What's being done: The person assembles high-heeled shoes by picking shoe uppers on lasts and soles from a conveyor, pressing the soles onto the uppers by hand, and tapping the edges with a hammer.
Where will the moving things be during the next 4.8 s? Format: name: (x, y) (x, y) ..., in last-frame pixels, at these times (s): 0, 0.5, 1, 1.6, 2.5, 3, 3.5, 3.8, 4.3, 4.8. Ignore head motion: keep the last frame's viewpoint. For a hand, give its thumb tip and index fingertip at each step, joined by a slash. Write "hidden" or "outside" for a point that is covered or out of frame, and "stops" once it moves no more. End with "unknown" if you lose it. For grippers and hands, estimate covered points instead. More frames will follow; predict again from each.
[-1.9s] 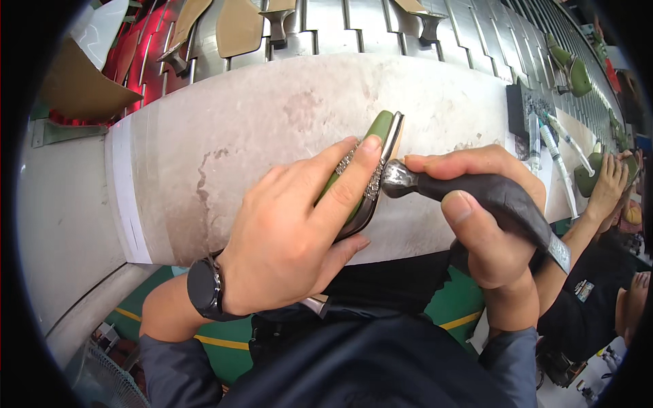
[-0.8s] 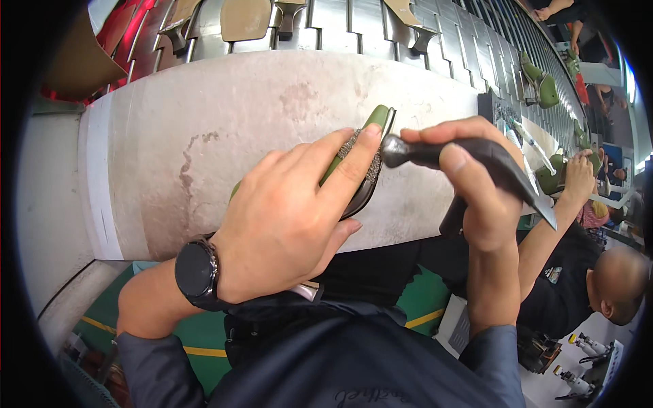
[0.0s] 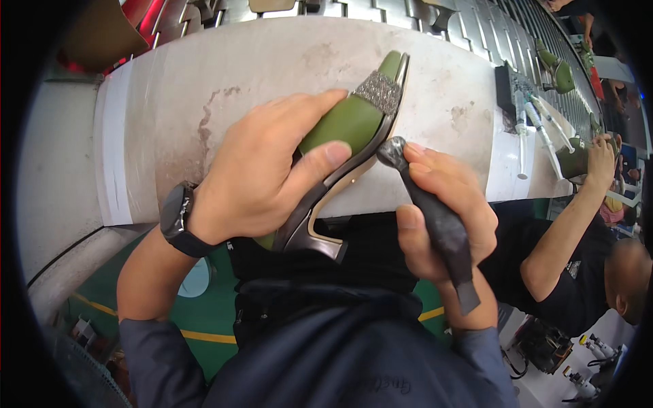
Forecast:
dark cobbler's hammer: (441, 224) (397, 259) (434, 233) (473, 176) (481, 88) (561, 251) (589, 353) (547, 367) (426, 245) (437, 209)
green high-heeled shoe on last: (335, 148) (349, 147) (342, 141) (356, 145) (358, 139) (427, 173) (399, 229) (328, 255) (297, 153) (296, 144)
left hand: (338, 151)/(343, 88) (350, 150)/(354, 99) (361, 148)/(349, 77) (390, 156)/(370, 86) (386, 155)/(373, 88) (443, 190)/(533, 67) (423, 238)/(555, 181) (401, 278)/(476, 266) (347, 204)/(331, 168) (355, 216)/(326, 181)
right hand: (393, 198)/(418, 164) (351, 245)/(356, 208) (384, 238)/(389, 192) (439, 130)/(457, 96) (456, 66)/(436, 70) (540, 249)/(537, 181) outside/(565, 253) outside/(505, 283) (394, 238)/(380, 213) (421, 213)/(386, 185)

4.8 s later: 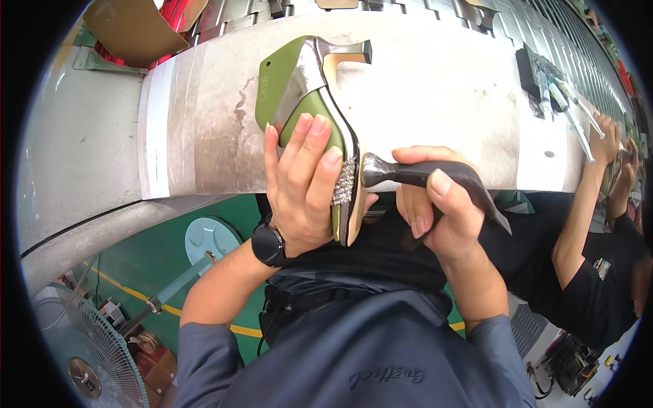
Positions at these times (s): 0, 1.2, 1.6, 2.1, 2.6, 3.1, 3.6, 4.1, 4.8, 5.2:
dark cobbler's hammer: (449, 175) (433, 282) (438, 240) (464, 189) (400, 42) (415, 59) (414, 41) (416, 38) (512, 93) (517, 85)
green high-heeled shoe on last: (311, 117) (311, 119) (314, 115) (325, 126) (322, 121) (329, 120) (330, 118) (341, 115) (350, 122) (362, 135)
left hand: (374, 191)/(333, 144) (352, 174)/(345, 141) (369, 185)/(331, 142) (358, 190)/(350, 159) (351, 184)/(349, 150) (331, 190)/(315, 50) (328, 185)/(315, 42) (347, 182)/(323, 48) (363, 172)/(377, 89) (369, 195)/(397, 64)
right hand: (432, 178)/(397, 152) (385, 294)/(380, 244) (384, 247)/(378, 191) (417, 206)/(411, 164) (369, 22)/(362, 26) (410, 22)/(381, 50) (387, 7)/(371, 46) (399, 4)/(380, 38) (493, 58)/(446, 70) (528, 52)/(469, 68)

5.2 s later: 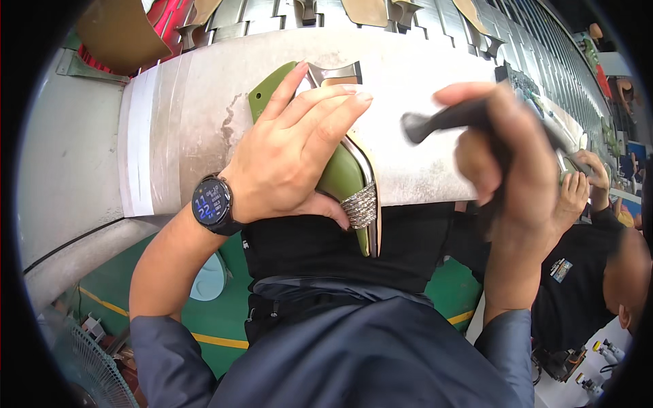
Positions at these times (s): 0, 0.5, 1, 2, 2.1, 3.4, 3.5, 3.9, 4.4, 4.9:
dark cobbler's hammer: (485, 114) (430, 121) (439, 121) stops
green high-heeled shoe on last: (335, 158) (341, 128) outside outside stops
shoe upper on green last: hidden outside outside outside outside (192, 159) (195, 159) (220, 159) (225, 144) (296, 120)
tan sole with heel: (473, 20) (473, 20) (473, 20) outside outside (347, 70) (312, 61) (327, 63) (345, 87) (384, 223)
left hand: (342, 213)/(370, 93) (348, 161)/(355, 82) (262, 69)/(255, 42) (267, 176)/(254, 149) (266, 180)/(253, 153) (173, 153)/(180, 126) (188, 159)/(193, 134) (206, 178)/(208, 136) (194, 149)/(202, 94) (281, 137)/(300, 72)
right hand: (499, 85)/(439, 97) (454, 137)/(449, 83) outside outside outside (323, 69)/(330, 77) (317, 73)/(336, 67) (351, 70)/(340, 113) (381, 139)/(388, 120) (386, 238)/(377, 229)

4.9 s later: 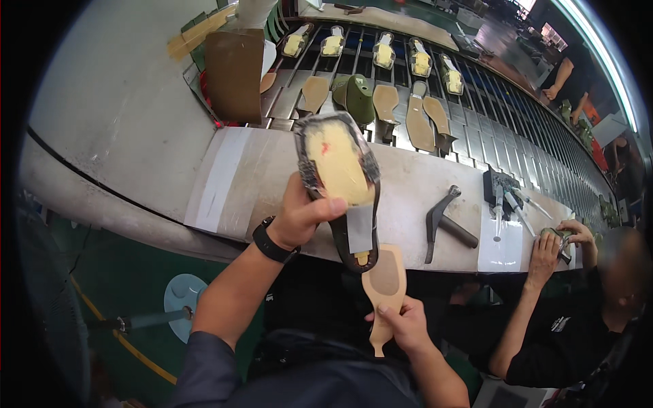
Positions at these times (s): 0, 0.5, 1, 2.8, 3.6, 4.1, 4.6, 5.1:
shoe upper on green last: (342, 187) (359, 188) (369, 210) (385, 205) (371, 227) (348, 258) (318, 253) (289, 236)
tan sole with heel: (385, 294) (396, 262) (376, 269) (414, 211) (389, 258) (322, 295) (261, 277) (245, 258)
left hand: (333, 192)/(348, 161) (370, 180)/(383, 136) (356, 291)/(384, 188) (326, 101)/(395, 120) (307, 242)/(352, 165) (257, 254)/(263, 236) (244, 228)/(223, 210) (226, 235)/(208, 191)
right hand: (385, 303)/(378, 298) (396, 275)/(371, 268) (372, 280)/(344, 276) (405, 194)/(371, 209) (376, 250)/(347, 264) (291, 308)/(302, 308) (268, 288)/(286, 292) (278, 268)/(292, 266)

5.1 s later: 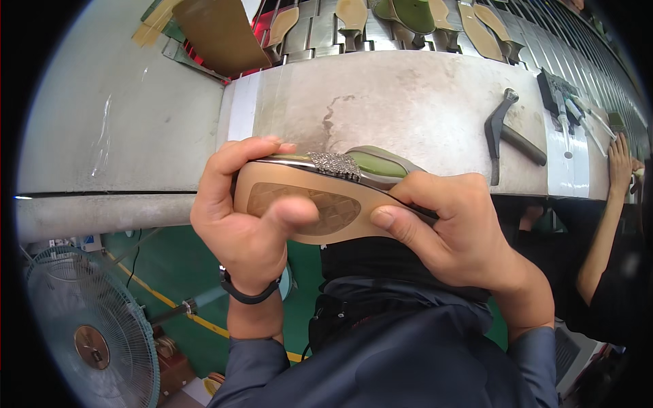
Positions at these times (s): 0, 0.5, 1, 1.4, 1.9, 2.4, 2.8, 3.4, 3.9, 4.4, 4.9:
shoe upper on green last: (352, 168) (363, 171) (465, 95) (435, 162) (391, 161) (387, 167) (390, 154) (411, 150) (416, 152) (406, 151) (401, 123)
tan sole with heel: (326, 209) (341, 214) (463, 178) (425, 183) (421, 192) (410, 193) (418, 164) (441, 155) (442, 155) (436, 157) (416, 151)
left hand: (311, 194)/(265, 143) (349, 212)/(274, 150) (356, 52)/(425, 21) (297, 95)/(370, 95) (330, 104)/(411, 105) (336, 122)/(409, 111) (395, 44)/(413, 65) (409, 38)/(418, 64) (414, 39)/(419, 61) (380, 53)/(385, 65) (387, 163)/(370, 137)
right hand: (378, 214)/(393, 207) (384, 208)/(407, 218) (483, 138)/(478, 44) (481, 215)/(477, 183) (424, 166)/(425, 142) (410, 159)/(411, 136) (399, 96)/(401, 75) (402, 102)/(416, 100) (408, 127)/(430, 104) (398, 140)/(413, 92) (430, 145)/(429, 84)

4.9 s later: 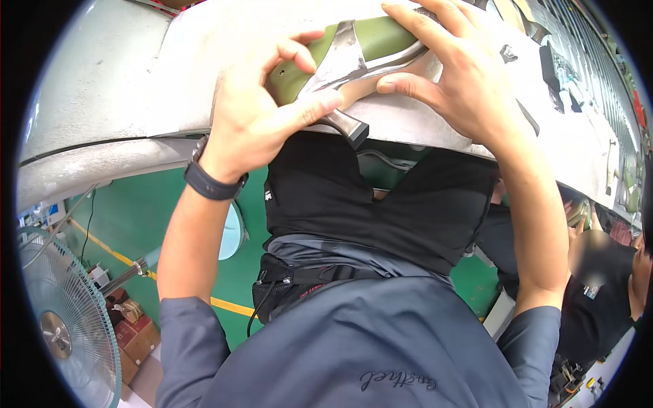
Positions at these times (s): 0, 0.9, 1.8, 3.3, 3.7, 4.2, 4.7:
dark cobbler's hammer: (518, 97) (518, 97) (518, 97) (527, 23) (528, 65) (497, 129) (438, 157)
shoe upper on green last: (352, 51) (363, 45) (389, 50) (422, 52) (423, 59) (393, 54) (403, 56)
tan sole with heel: (369, 87) (373, 80) (415, 76) (429, 75) (427, 77) (407, 86) (409, 88)
left hand: (328, 100)/(309, 66) (344, 87)/(332, 74) (379, 83)/(374, 15) (415, 89)/(446, 4) (415, 86)/outside (414, 64)/(415, 8) (412, 54)/(407, 32)
right hand: (389, 83)/(397, 8) (383, 75)/(394, 13) (464, 68)/(485, 25) (495, 13)/(484, 11) (484, 57)/(481, 37) (440, 102)/(461, 68) (386, 146)/(394, 104)

